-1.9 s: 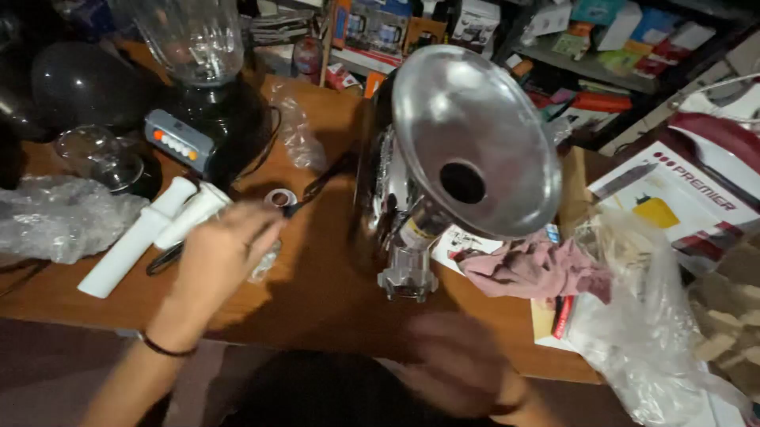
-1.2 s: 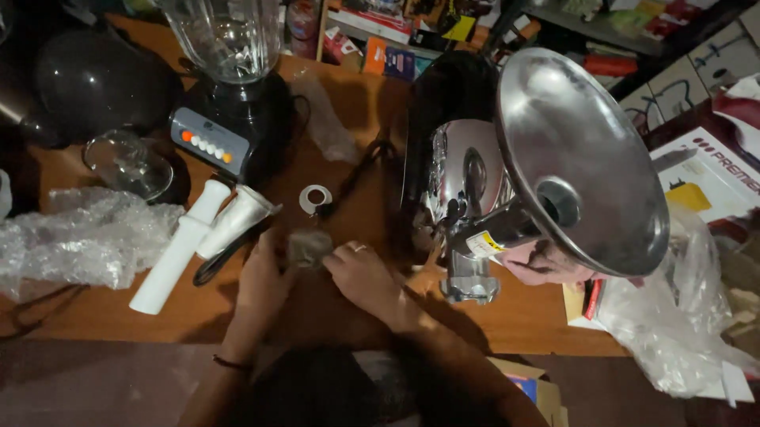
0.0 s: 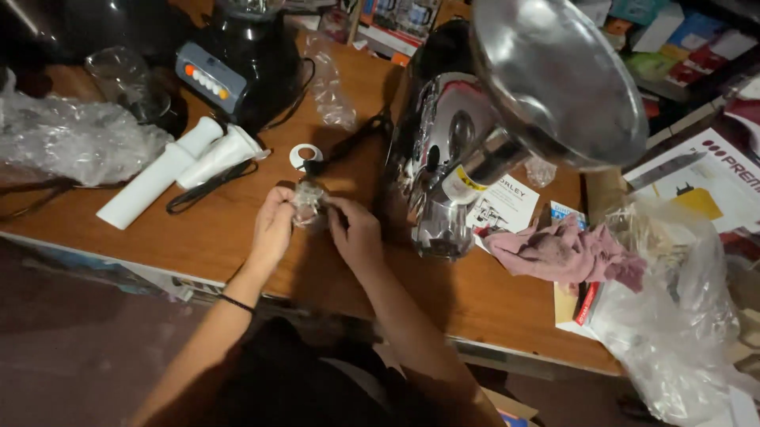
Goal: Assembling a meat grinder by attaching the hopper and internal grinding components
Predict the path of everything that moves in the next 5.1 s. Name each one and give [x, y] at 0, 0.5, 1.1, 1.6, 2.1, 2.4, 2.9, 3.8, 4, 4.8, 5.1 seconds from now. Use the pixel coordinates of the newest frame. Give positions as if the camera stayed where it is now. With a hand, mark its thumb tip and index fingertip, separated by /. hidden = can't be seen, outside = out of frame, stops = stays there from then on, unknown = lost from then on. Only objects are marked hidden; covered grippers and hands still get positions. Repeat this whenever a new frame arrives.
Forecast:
round perforated grinding plate: hidden hidden [330, 208] [421, 276] [441, 262] [438, 268] [436, 269] [388, 241] [392, 249] [395, 254] [397, 255]
left hand: [292, 206]/[298, 202] [299, 196]/[299, 198] [297, 206]/[291, 190] [398, 279]/[401, 271] [424, 264]/[422, 258] [427, 270]/[425, 263] [424, 273]/[421, 261] [373, 245]/[364, 239] [378, 256]/[368, 245] [379, 259]/[369, 247] [378, 259]/[370, 251]
right hand: [331, 206]/[325, 199] [333, 204]/[339, 196] [345, 213]/[343, 205] [433, 281]/[446, 277] [434, 270]/[466, 263] [429, 272]/[463, 266] [430, 274]/[457, 267] [423, 243]/[467, 231] [426, 246]/[458, 236] [420, 251]/[473, 228] [423, 251]/[488, 243]

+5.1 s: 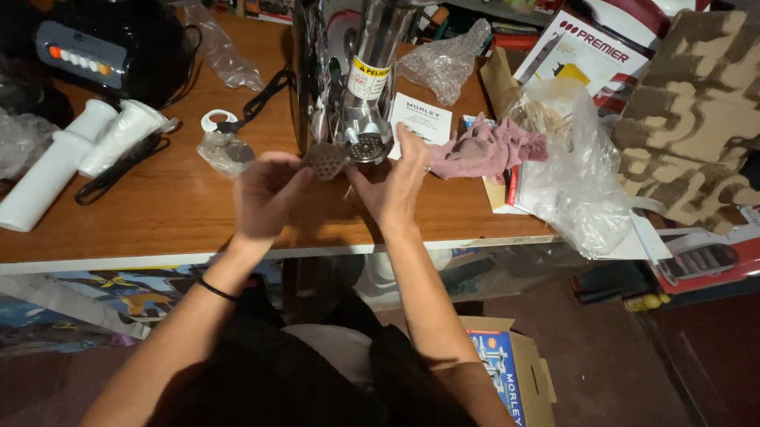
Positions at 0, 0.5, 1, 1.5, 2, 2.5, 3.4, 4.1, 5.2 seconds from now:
round perforated grinding plate: [325, 161] [356, 164] [358, 159] [344, 161] [342, 162] [341, 163] [344, 166] [361, 161] [369, 159]
left hand: [308, 170]/[299, 165] [344, 173]/[331, 164] [346, 170]/[337, 164] [330, 172]/[320, 165] [326, 172]/[317, 166] [325, 172]/[315, 166] [328, 175]/[318, 170] [349, 167]/[339, 161] [347, 171]/[332, 151]
right hand: [352, 163]/[400, 125] [358, 176]/[383, 130] [356, 169]/[407, 123] [354, 167]/[397, 119] [357, 169]/[387, 119] [354, 175]/[382, 119] [360, 172]/[380, 124] [359, 177]/[380, 152] [380, 175]/[388, 149]

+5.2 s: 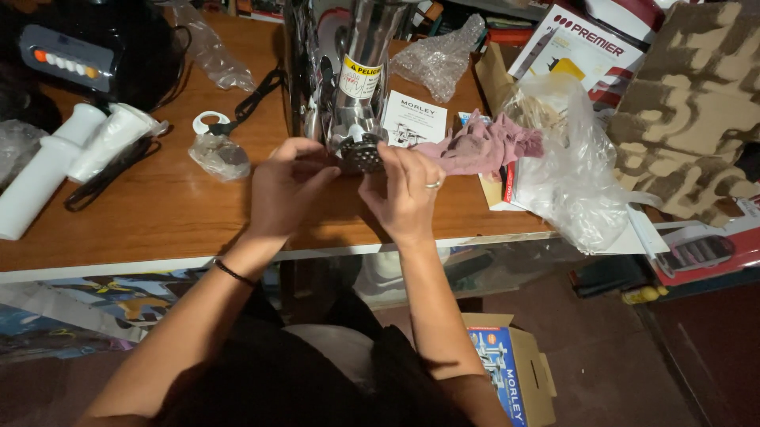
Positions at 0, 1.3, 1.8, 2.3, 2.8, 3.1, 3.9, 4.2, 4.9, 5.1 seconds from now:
left hand: [340, 170]/[324, 149] [353, 165]/[337, 124] [348, 160]/[330, 122] [345, 160]/[339, 150] [347, 162]/[342, 157] [348, 162]/[341, 157] [342, 167]/[334, 162] [341, 165]/[332, 151] [350, 172]/[345, 164] [352, 170]/[348, 162]
right hand: [374, 173]/[380, 147] [368, 174]/[375, 142] [366, 175]/[390, 147] [362, 170]/[381, 143] [356, 168]/[380, 143] [358, 169]/[380, 144] [363, 166]/[369, 143] [360, 167]/[371, 144] [355, 175]/[354, 158] [360, 172]/[359, 151]

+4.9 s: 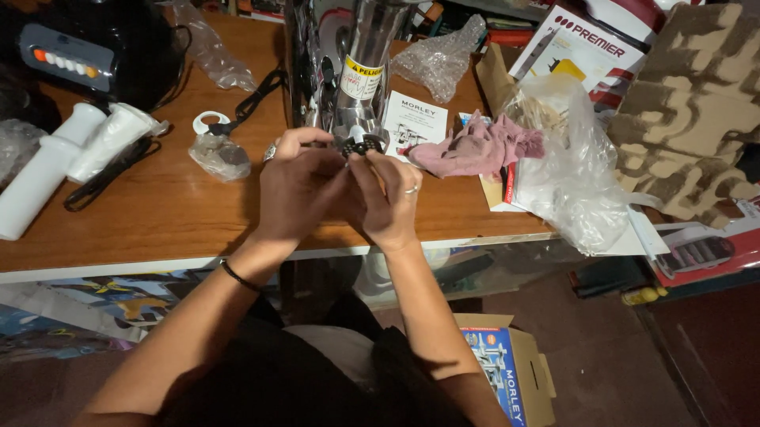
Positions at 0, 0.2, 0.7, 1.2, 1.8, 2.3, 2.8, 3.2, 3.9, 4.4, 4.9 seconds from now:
left hand: [348, 171]/[343, 163] [350, 169]/[346, 161] [350, 173]/[332, 135] [349, 172]/[334, 129] [347, 171]/[338, 127] [347, 159]/[342, 155] [348, 157]/[344, 154] [351, 156]/[347, 152] [340, 162]/[336, 132] stops
right hand: [353, 174]/[353, 157] [359, 171]/[358, 150] [352, 167]/[381, 142] [349, 164]/[371, 145] [351, 164]/[373, 140] [350, 161]/[376, 139] [350, 164]/[374, 142] [348, 167]/[380, 144] [344, 167]/[373, 142] [347, 166]/[369, 144] [352, 164]/[361, 143]

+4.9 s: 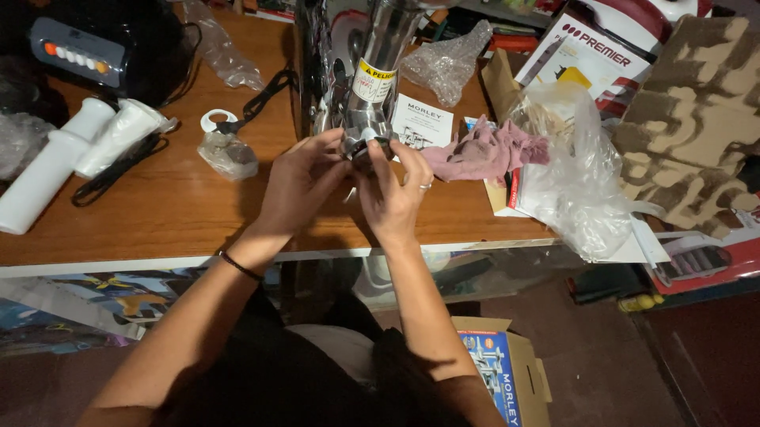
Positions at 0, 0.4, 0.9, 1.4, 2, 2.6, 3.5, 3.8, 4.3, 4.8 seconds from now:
round perforated grinding plate: [365, 158] [364, 156] [363, 160] [363, 163] [366, 162] [383, 159] [365, 153] [369, 162] [403, 159] [411, 155]
left hand: [352, 165]/[348, 129] [347, 164]/[343, 158] [345, 169]/[339, 162] [344, 170]/[337, 166] [354, 170]/[343, 166] [351, 180]/[330, 153] [358, 165]/[339, 131] [364, 169]/[342, 126] [352, 154]/[346, 126] [349, 166]/[344, 146]
right hand: [361, 165]/[372, 145] [354, 167]/[353, 156] [361, 172]/[383, 150] [357, 182]/[383, 154] [367, 174]/[384, 148] [387, 174]/[403, 145] [379, 174]/[379, 140] [371, 176]/[383, 150] [394, 174]/[411, 146] [396, 169]/[418, 136]

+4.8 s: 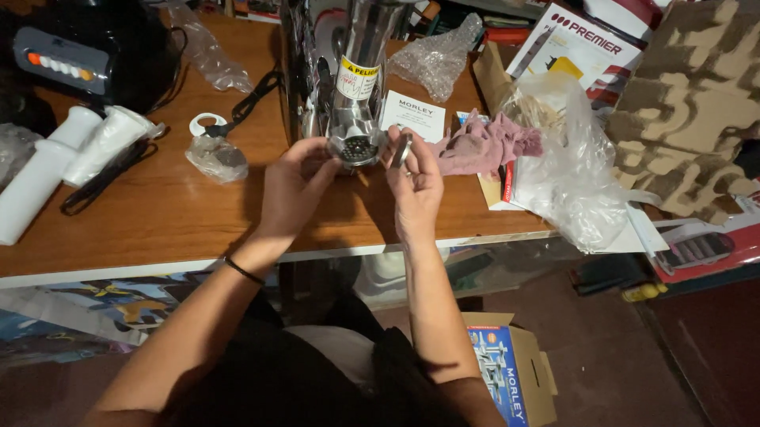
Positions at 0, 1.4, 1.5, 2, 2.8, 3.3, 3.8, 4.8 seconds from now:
round perforated grinding plate: [401, 151] [398, 148] [409, 143] [388, 154] [394, 147] [390, 164] [362, 155] [358, 149]
metal locking ring with lugs: [356, 147] [359, 146] [357, 147] [359, 146] [356, 141] [305, 180] [294, 198] [322, 195]
left hand: [339, 164]/[334, 144] [349, 162]/[335, 130] [348, 166]/[332, 138] [348, 158]/[334, 124] [354, 166]/[334, 129] [310, 157]/[306, 143] [285, 190]/[286, 176] [353, 166]/[334, 130]
right hand: [387, 166]/[408, 131] [399, 157]/[407, 137] [402, 156]/[418, 132] [388, 165]/[395, 147] [395, 154]/[402, 137] [391, 171]/[414, 148] [349, 165]/[375, 135] [359, 163]/[374, 137]

